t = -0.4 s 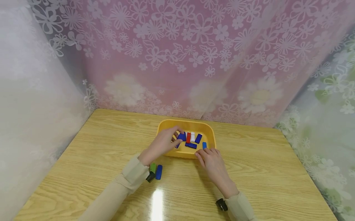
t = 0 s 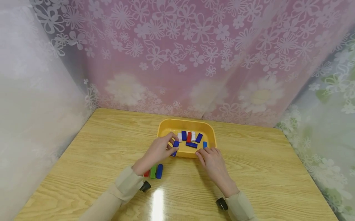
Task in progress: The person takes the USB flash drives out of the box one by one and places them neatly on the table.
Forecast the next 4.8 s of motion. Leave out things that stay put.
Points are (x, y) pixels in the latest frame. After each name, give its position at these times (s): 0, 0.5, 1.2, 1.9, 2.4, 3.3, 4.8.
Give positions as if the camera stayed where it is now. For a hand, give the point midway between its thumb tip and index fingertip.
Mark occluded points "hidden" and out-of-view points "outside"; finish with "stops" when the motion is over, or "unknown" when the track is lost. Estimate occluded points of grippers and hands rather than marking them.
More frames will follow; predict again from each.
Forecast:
dark blue USB flash drive: (175, 149) (172, 168) (169, 169) (165, 172) stops
left hand: (182, 145) (179, 164) (175, 164) (175, 165) (179, 148) (185, 134) (186, 133)

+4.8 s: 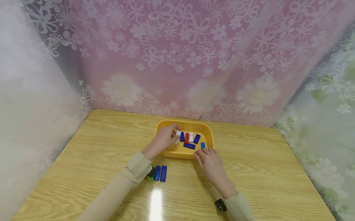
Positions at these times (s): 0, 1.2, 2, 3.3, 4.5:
white USB flash drive: (177, 135) (172, 173) stops
left hand: (184, 134) (179, 169) (178, 166) (186, 133) (185, 132)

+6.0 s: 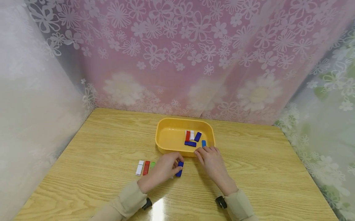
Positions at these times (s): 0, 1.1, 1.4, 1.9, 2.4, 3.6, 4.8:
left hand: (186, 164) (186, 169) (184, 159) (177, 147) (175, 151) stops
right hand: (199, 153) (199, 153) (199, 153) (199, 153) (199, 153) (192, 143) (196, 135)

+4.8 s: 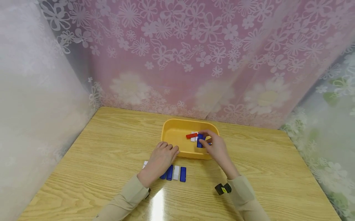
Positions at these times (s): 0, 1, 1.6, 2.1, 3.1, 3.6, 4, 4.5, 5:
dark blue USB flash drive: (200, 141) (192, 177) (191, 174) stops
right hand: (203, 137) (195, 173) (194, 170) (193, 170) (200, 146) (197, 134) (194, 137) (195, 139) (198, 135)

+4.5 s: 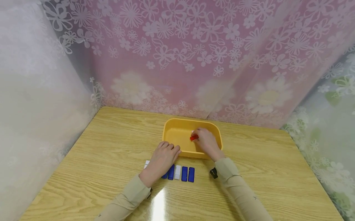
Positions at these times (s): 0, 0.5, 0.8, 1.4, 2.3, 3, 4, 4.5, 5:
red USB flash drive: (194, 138) (197, 134) (199, 133) (201, 155) (198, 175) stops
right hand: (196, 138) (199, 135) (200, 131) (203, 151) (201, 170) (202, 162) (195, 131) (196, 134) (196, 139)

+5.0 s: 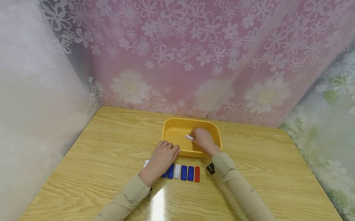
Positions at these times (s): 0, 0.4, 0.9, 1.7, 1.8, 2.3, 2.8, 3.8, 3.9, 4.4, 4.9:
white USB flash drive: (190, 138) (192, 133) (201, 138) (205, 169) (205, 171) (203, 174) stops
right hand: (195, 139) (195, 133) (203, 135) (207, 164) (207, 166) (207, 170) (208, 162) (205, 134) (204, 134) (201, 138) (202, 140)

